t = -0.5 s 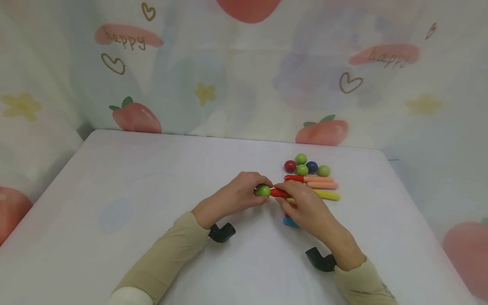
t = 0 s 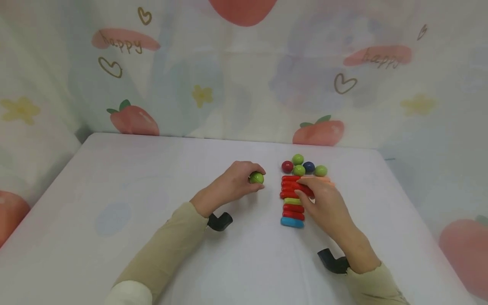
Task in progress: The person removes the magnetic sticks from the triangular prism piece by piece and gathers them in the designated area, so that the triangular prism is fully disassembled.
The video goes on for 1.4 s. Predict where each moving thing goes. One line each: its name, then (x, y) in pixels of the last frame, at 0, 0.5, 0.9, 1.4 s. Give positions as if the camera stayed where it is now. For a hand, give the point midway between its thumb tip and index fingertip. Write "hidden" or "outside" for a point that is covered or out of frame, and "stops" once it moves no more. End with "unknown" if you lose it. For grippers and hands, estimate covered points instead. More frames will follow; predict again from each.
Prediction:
green magnetic ball: (257, 179) (263, 164) (265, 159) (268, 160)
short red magnetic stick: (304, 190) (302, 207) (292, 223) (291, 226)
left hand: (273, 182) (277, 166) (278, 161) (280, 162)
right hand: (304, 189) (301, 209) (293, 226) (293, 228)

